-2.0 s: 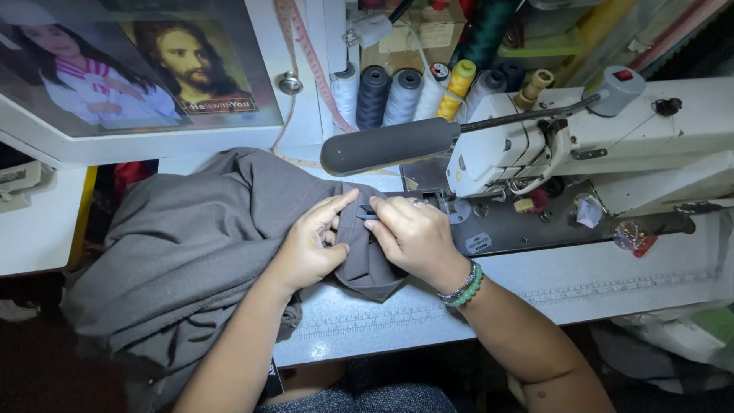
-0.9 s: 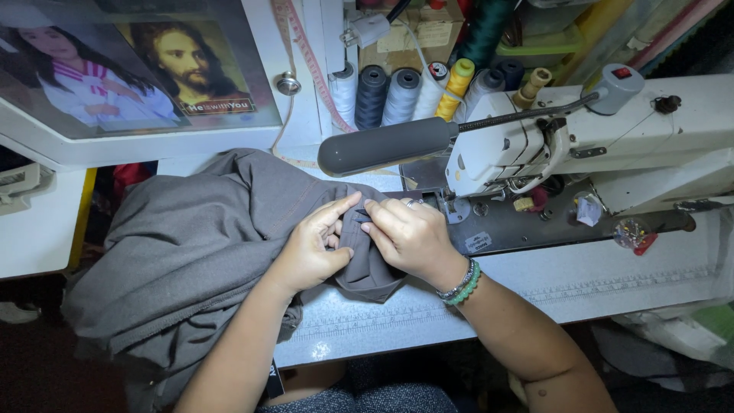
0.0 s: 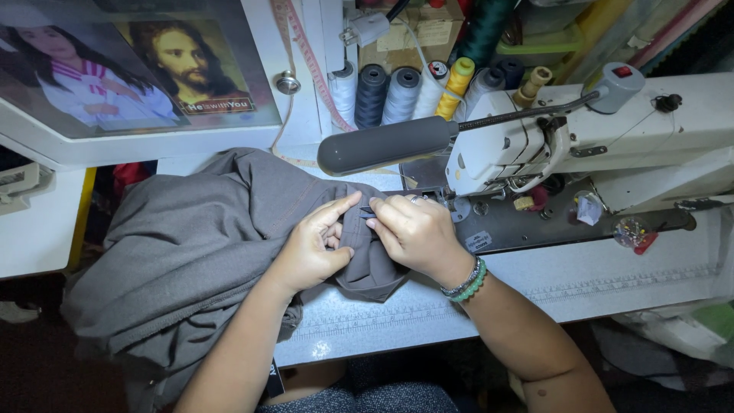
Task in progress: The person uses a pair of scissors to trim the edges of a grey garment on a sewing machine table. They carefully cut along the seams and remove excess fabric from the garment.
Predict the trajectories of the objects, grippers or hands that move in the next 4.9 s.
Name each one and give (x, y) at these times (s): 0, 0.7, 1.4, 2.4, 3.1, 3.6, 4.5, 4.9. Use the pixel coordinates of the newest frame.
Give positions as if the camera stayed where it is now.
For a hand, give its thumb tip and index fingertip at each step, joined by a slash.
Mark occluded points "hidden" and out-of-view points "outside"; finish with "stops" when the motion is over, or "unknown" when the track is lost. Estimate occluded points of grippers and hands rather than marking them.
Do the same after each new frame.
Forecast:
grey garment: (218, 252) (219, 251) (214, 254) (213, 260) (221, 272) (215, 269) (198, 248) (199, 249)
red thread snips: (372, 212) (368, 214) (395, 238) (519, 273) (519, 273) (519, 273) (457, 271) (367, 207)
left hand: (347, 252)/(355, 195) (348, 252)/(356, 196) (328, 230)/(345, 194) (294, 282)/(286, 295) (352, 271)/(348, 260) (366, 257)/(349, 210) (346, 217)/(327, 168) (346, 222)/(329, 168)
right hand: (373, 217)/(373, 210) (369, 218)/(371, 212) (395, 254)/(396, 240) (418, 204)/(405, 195) (355, 201)/(341, 175) (357, 240)/(337, 202) (473, 281)/(457, 269) (364, 200)/(358, 219)

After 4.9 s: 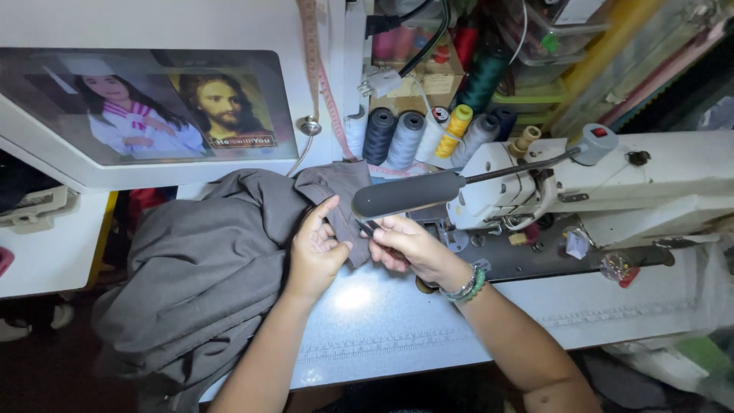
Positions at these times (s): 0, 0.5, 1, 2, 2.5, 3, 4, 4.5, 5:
red thread snips: (376, 235) (380, 250) (377, 248) (374, 251) (380, 245) (381, 246) (378, 247) (376, 244) (363, 252)
right hand: (373, 229)/(367, 245) (372, 229)/(376, 260) (369, 231)/(383, 265) (366, 237)/(380, 271) (371, 226)/(381, 259) (372, 226)/(386, 261) (369, 236)/(387, 266) (376, 233)/(370, 256) (366, 257)/(364, 239)

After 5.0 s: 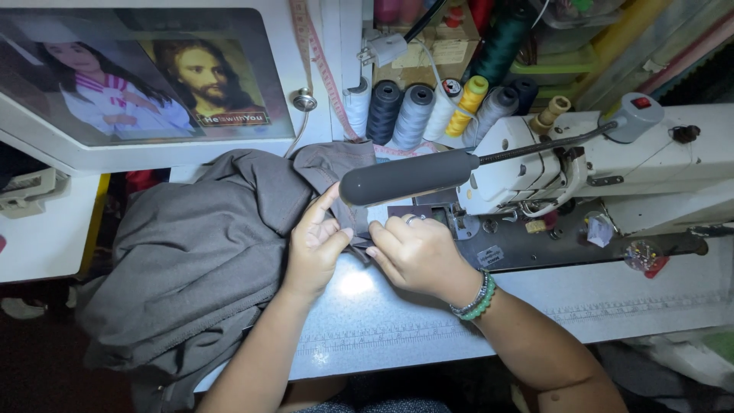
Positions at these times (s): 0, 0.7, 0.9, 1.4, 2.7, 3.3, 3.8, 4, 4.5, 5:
red thread snips: (367, 242) (379, 221) (379, 220) (375, 223) (392, 211) (382, 218) (380, 217) (378, 225) (375, 226) (380, 218)
left hand: (349, 234)/(341, 187) (351, 234)/(334, 187) (352, 235)/(334, 187) (359, 235)/(339, 180) (356, 232)/(343, 189) (361, 234)/(346, 192) (364, 236)/(347, 191) (354, 230)/(348, 190) (359, 239)/(350, 186) (364, 251)/(355, 192)
right hand: (371, 247)/(370, 227) (377, 231)/(378, 214) (379, 228)/(380, 214) (378, 229)/(377, 215) (391, 223)/(397, 208) (381, 231)/(386, 216) (380, 229)/(385, 214) (378, 235)/(381, 219) (376, 235)/(378, 220) (379, 229)/(382, 213)

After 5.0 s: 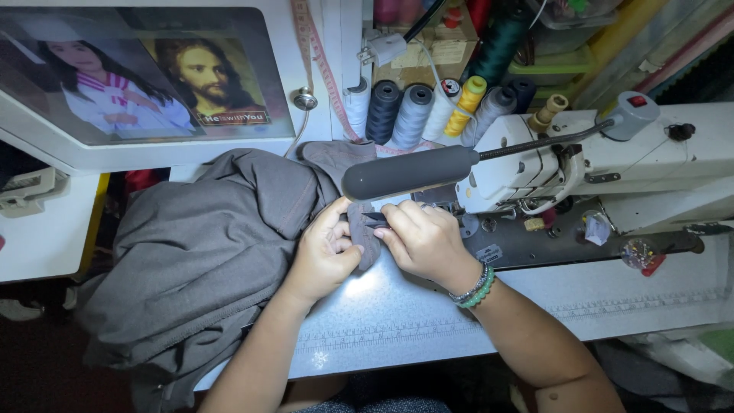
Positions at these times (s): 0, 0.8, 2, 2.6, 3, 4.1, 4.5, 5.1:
grey garment: (209, 262) (237, 220) (209, 249) (221, 234) (223, 232) (215, 264) stops
red thread snips: (378, 217) (401, 277) (426, 270) stops
large pink-handled scissors: (548, 215) (548, 215) (517, 234) (527, 268) (528, 279) (491, 351) (445, 354) (442, 354)
left hand: (362, 250)/(354, 192) (346, 229)/(340, 205) (351, 240)/(348, 209) (347, 237)/(344, 208) (352, 238)/(348, 208) (353, 266)/(366, 223) (357, 283)/(378, 240) (356, 284)/(379, 243)
right hand: (378, 227)/(381, 212) (423, 281)/(416, 280) (528, 240)/(529, 237) (536, 308)/(535, 311) (525, 324)/(532, 303) outside/(533, 408) (465, 412)/(473, 400) outside/(476, 400)

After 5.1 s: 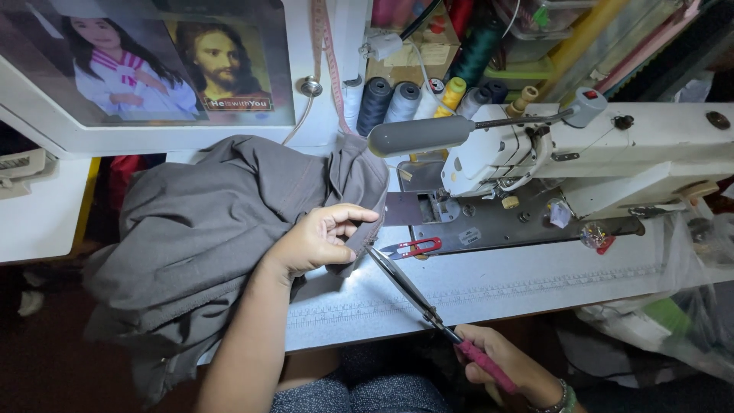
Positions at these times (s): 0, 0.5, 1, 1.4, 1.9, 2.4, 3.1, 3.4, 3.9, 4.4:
grey garment: (218, 239) (220, 239) (222, 237) (227, 236) (227, 235) (229, 236) (235, 236) (240, 233) (258, 247) (258, 247)
large pink-handled scissors: (435, 319) (430, 320) (424, 322) (422, 323) (422, 322) (422, 328) (422, 337) (431, 347) (443, 361) (447, 381)
left hand: (356, 256)/(377, 218) (356, 265)/(384, 231) (355, 268)/(388, 241) (359, 269)/(390, 240) (357, 261)/(388, 243) (359, 275)/(389, 259) (360, 281)/(393, 267) (372, 294)/(400, 258) (377, 320)/(374, 328) outside
right hand: (458, 373)/(465, 361) (453, 368)/(460, 364) (448, 368)/(457, 366) (438, 375)/(457, 370) (441, 372)/(457, 372) (446, 372)/(459, 374) (445, 387)/(465, 390) (443, 401)/(465, 400) outside outside

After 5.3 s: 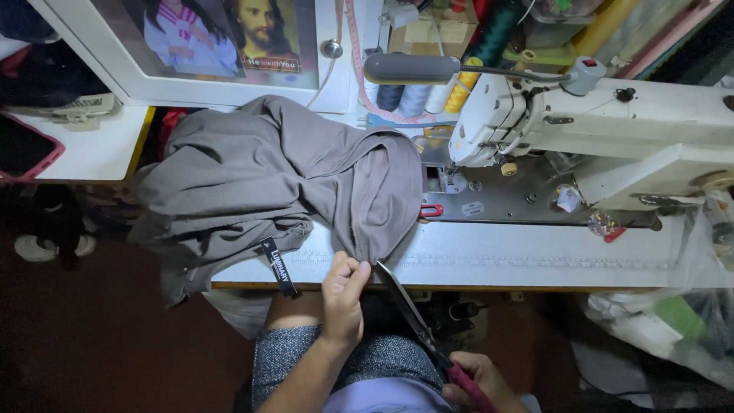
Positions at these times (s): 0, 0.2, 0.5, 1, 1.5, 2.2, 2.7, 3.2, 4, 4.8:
grey garment: (275, 186) (277, 187) (267, 186) (265, 185) (237, 215) (257, 201) stops
large pink-handled scissors: (429, 340) (426, 345) (425, 349) (410, 348) (447, 308) (458, 322) (436, 324) (424, 328) (429, 323) (414, 315)
left hand: (366, 263)/(361, 282) (364, 278)/(352, 301) (389, 211)/(366, 204) (304, 200)/(310, 205) (314, 207)/(325, 214) (394, 193)/(397, 182) (393, 238)/(393, 236) (388, 229)/(387, 232) stops
right hand: (443, 390)/(462, 385) (441, 400)/(463, 394) (440, 399)/(462, 395) (429, 400)/(456, 391) (452, 356)/(484, 356) (471, 372)/(477, 376) (469, 373)/(447, 378) (449, 356)/(436, 383) (474, 352)/(452, 377) (449, 351)/(424, 370)

